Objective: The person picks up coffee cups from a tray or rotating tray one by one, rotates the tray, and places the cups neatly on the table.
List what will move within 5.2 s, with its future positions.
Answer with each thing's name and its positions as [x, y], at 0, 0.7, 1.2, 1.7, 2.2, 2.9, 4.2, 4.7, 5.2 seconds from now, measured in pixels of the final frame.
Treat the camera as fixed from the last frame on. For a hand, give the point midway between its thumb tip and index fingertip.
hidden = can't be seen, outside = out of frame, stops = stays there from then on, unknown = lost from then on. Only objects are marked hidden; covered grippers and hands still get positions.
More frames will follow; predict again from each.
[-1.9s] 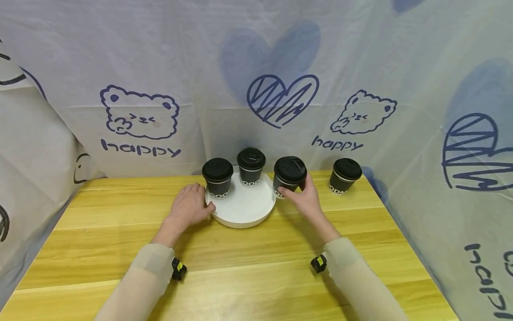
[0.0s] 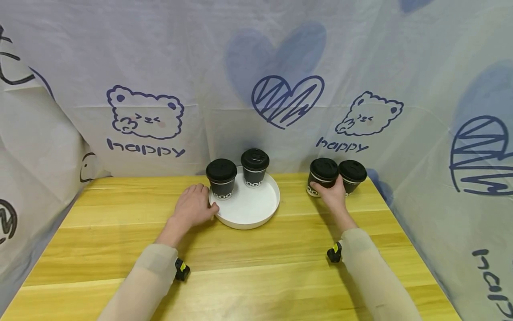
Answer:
left hand: [212, 196] [212, 196] [212, 196] [212, 196] [212, 196] [212, 197] [206, 187] [211, 198] [213, 200]
right hand: [318, 176] [318, 178] [319, 179] [325, 184] [317, 180] [282, 183] [276, 189] [275, 192] [275, 194]

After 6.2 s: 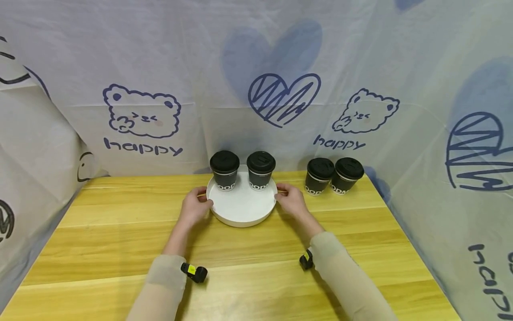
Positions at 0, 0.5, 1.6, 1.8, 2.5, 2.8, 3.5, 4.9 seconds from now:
black lidded coffee cup: [261, 169] [262, 171] [264, 173] [265, 174] [266, 175] [267, 177] stops
black lidded coffee cup: [225, 170] [226, 169] [230, 167] [230, 167] [232, 166] stops
right hand: [273, 188] [273, 190] [272, 192] [273, 190] [273, 191] [273, 193] [273, 195] [265, 178]

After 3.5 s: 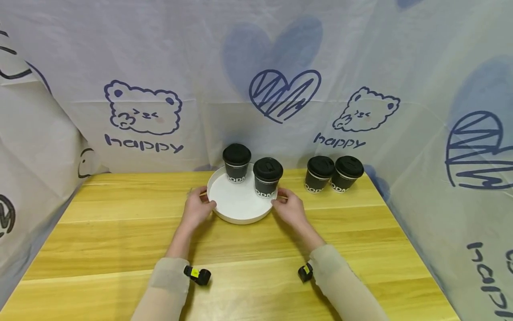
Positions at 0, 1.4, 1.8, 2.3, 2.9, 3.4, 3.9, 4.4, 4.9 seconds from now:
black lidded coffee cup: [268, 177] [267, 178] [267, 177] [267, 177] [267, 178] [270, 175] [277, 175] [287, 176] [298, 182]
right hand: [273, 193] [265, 176] [265, 176] [265, 176] [265, 176] [268, 173] [273, 173] [283, 174] [294, 179]

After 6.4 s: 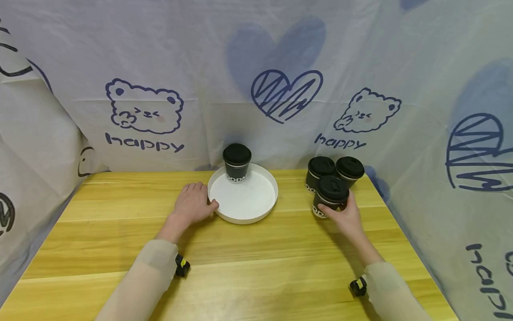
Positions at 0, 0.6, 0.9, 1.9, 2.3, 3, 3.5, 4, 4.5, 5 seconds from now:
black lidded coffee cup: [330, 197] [345, 195] [351, 197] [364, 198] stops
right hand: [324, 193] [337, 193] [344, 194] [357, 195] [357, 195] [367, 185] [351, 174] [321, 172] [294, 179] [281, 183]

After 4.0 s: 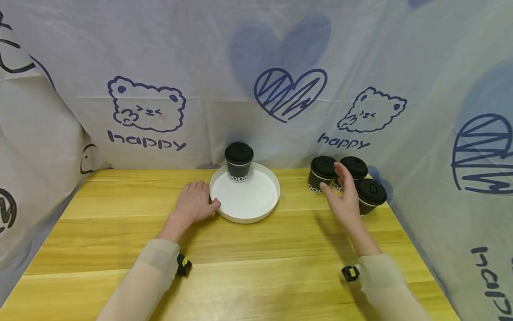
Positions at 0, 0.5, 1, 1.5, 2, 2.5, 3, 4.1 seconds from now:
right hand: [324, 172] [297, 179] [283, 182] [276, 185] [276, 186] [275, 189] [275, 191] [276, 185]

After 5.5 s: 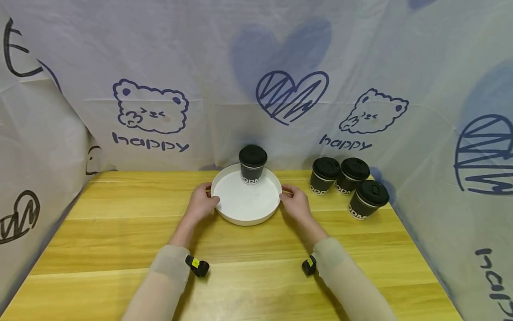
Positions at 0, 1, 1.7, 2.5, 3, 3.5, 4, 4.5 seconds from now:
black lidded coffee cup: [252, 164] [256, 165] [259, 166] [263, 169] [265, 170] [267, 172] [268, 173] [269, 176]

